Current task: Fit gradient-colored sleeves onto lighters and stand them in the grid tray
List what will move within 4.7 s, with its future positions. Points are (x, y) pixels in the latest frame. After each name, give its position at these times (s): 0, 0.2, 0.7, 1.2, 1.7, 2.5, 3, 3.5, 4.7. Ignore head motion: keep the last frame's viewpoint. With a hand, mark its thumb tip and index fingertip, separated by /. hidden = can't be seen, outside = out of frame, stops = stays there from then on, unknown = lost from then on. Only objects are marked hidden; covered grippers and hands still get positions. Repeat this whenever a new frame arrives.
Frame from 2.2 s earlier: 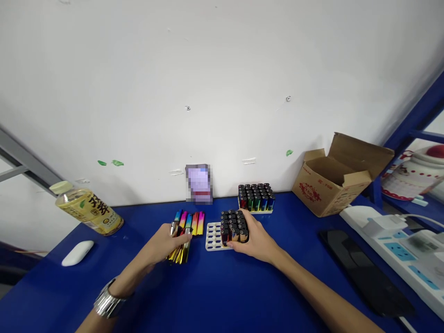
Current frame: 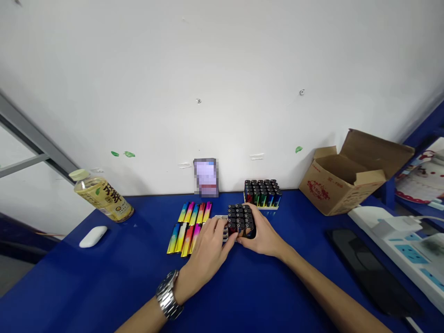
white grid tray: (228, 229) (228, 229) (228, 229) (228, 229) (228, 229) (228, 229) (244, 238) (255, 230) (258, 231)
handful of pink and blue gradient lighters: hidden (228, 231) (227, 229) (222, 226) (221, 225) (215, 215) (234, 225) (216, 221) (219, 221)
left hand: (231, 233)/(228, 226) (233, 231)/(232, 229) (229, 228)/(226, 228) (229, 223)/(225, 217) (232, 221)/(229, 222) (224, 214)/(224, 216) (244, 224)/(246, 222) (222, 211)/(214, 212) (216, 205)/(215, 206)
right hand: (239, 238)/(240, 206) (240, 239)/(239, 207) (238, 241)/(238, 209) (238, 241)/(238, 208) (238, 242)/(238, 208) (238, 241)/(238, 208) (250, 236)/(250, 215) (265, 230)/(256, 212) (266, 228)/(253, 209)

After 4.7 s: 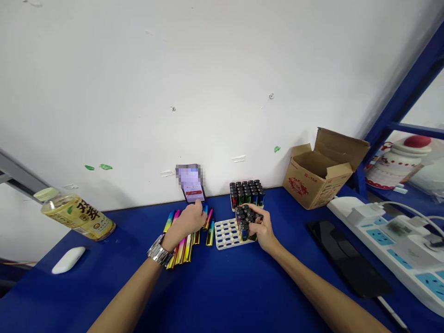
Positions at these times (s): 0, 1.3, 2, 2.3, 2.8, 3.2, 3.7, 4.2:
handful of gradient lighters: hidden (241, 230) (241, 230) (241, 230) (236, 230) (221, 230) (171, 238) (171, 240)
handful of black-topped gradient lighters: hidden (257, 219) (267, 224) (269, 222) (265, 229) (264, 232) (190, 232) (196, 230)
left hand: (202, 211)/(202, 212) (244, 234)/(244, 236) unknown
right hand: (251, 229)/(238, 211) (252, 227)/(242, 199) (255, 229)/(255, 226) (257, 222)/(258, 223) (250, 228)/(252, 226) (252, 231)/(258, 236) (186, 229)/(194, 227) (194, 221)/(199, 221)

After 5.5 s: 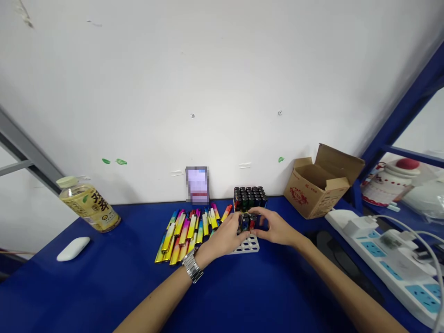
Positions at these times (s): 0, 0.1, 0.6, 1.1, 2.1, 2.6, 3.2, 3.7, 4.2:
small bunch of blue gradient lighters: (243, 223) (245, 223) (247, 222) (226, 216) hidden hidden hidden hidden hidden
small bunch of red and green lighters: (255, 222) (254, 222) (266, 205) (245, 202) hidden hidden hidden hidden hidden
red-gold gradient lighter: (226, 213) (226, 213) (226, 213) (226, 213) (226, 213) (225, 211) (232, 209) (239, 213) (223, 219)
left hand: (249, 231)/(247, 216) (250, 232)/(250, 221) (247, 233)/(247, 226) (231, 221)/(228, 216) (167, 216)/(165, 223) (165, 220)/(164, 227) stops
right hand: (254, 228)/(249, 214) (249, 230)/(247, 222) (260, 209)/(258, 212) (240, 205)/(241, 208) (231, 214)/(230, 217) (227, 218)/(223, 215) (230, 210)/(231, 208) (239, 202)/(240, 220) (223, 214)/(220, 217)

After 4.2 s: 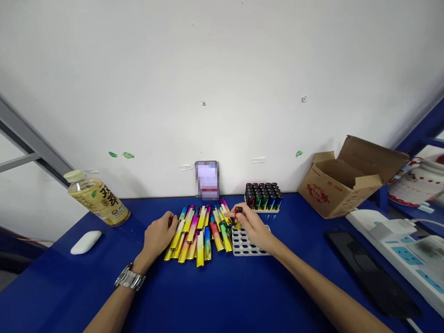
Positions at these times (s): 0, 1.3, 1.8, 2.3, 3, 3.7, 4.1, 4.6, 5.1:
green-gold gradient lighter: (225, 237) (235, 236) (242, 240) (261, 226) (256, 216) (246, 217) (245, 219) (241, 221) (241, 221)
blue-gold gradient lighter: hidden (229, 236) (229, 236) (229, 236) (229, 236) (229, 236) (234, 247) (234, 244) (242, 237)
right hand: (236, 212)/(233, 215) (235, 248)/(236, 245) (242, 245)/(239, 245) (257, 212)/(257, 233) (255, 204)/(255, 224) (248, 214)/(244, 214) (250, 212)/(248, 223) (232, 247)/(239, 242) (244, 242)/(239, 242)

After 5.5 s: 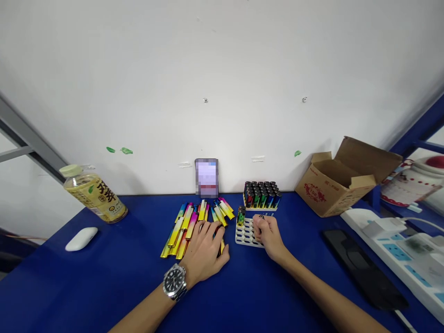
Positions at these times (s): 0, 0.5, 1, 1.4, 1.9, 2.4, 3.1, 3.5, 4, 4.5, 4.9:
blue-gold gradient lighter: (259, 225) (258, 222) (245, 224) (243, 222) (236, 221) stops
red-gold gradient lighter: hidden hidden hidden hidden (221, 242) (221, 245) (226, 243) (261, 228) (263, 233) stops
blue-gold gradient lighter: hidden hidden hidden hidden hidden hidden hidden hidden (212, 248) (215, 249) (221, 253)
left hand: (226, 243)/(226, 231) (226, 242)/(227, 231) (226, 242)/(227, 232) (226, 243)/(227, 231) (226, 241)/(221, 233) (228, 246)/(222, 235) (224, 254)/(225, 247) (222, 246)/(221, 239) (217, 239)/(213, 237) (219, 247)/(211, 242) (221, 250)/(216, 248)
right hand: (252, 216)/(259, 229) (258, 210)/(251, 224) (246, 220)/(243, 223) (249, 222)/(247, 232) (236, 230)/(239, 232) (239, 234)/(240, 231) (227, 244)/(228, 251) (254, 224)/(252, 229) (260, 219)/(262, 240) (261, 222)/(262, 242) (262, 217)/(262, 239)

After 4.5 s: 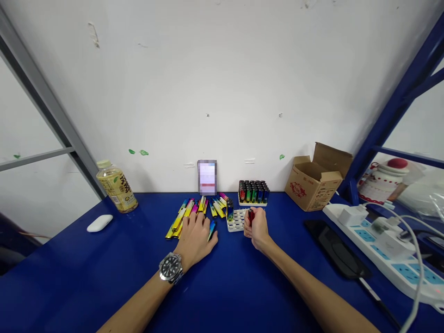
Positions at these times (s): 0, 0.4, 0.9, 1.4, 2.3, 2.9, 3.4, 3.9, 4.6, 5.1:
red-gold gradient lighter: (251, 216) (252, 216) (238, 215) (231, 216) (234, 216) (234, 216) (234, 216) hidden hidden hidden
blue-gold gradient lighter: (212, 228) (216, 231) (218, 228) (221, 227) (248, 214) (258, 210) (248, 206) (236, 215) stops
silver-gold gradient lighter: hidden hidden hidden hidden hidden hidden (206, 224) (215, 225) (260, 205) (257, 207)
left hand: (215, 229)/(209, 226) (217, 231)/(212, 231) (218, 228)/(214, 231) (221, 229)/(217, 230) (226, 230)/(224, 222) (221, 226)/(219, 224) (211, 223)/(208, 221) (215, 228)/(212, 230) (213, 223)/(213, 219) (217, 228)/(218, 220)
right hand: (250, 209)/(250, 222) (252, 205)/(250, 220) (239, 207)/(233, 216) (234, 212)/(235, 222) (244, 209)/(240, 209) (258, 200)/(258, 213) (245, 204)/(242, 206) (239, 213)/(236, 216) (253, 201)/(252, 207) unknown

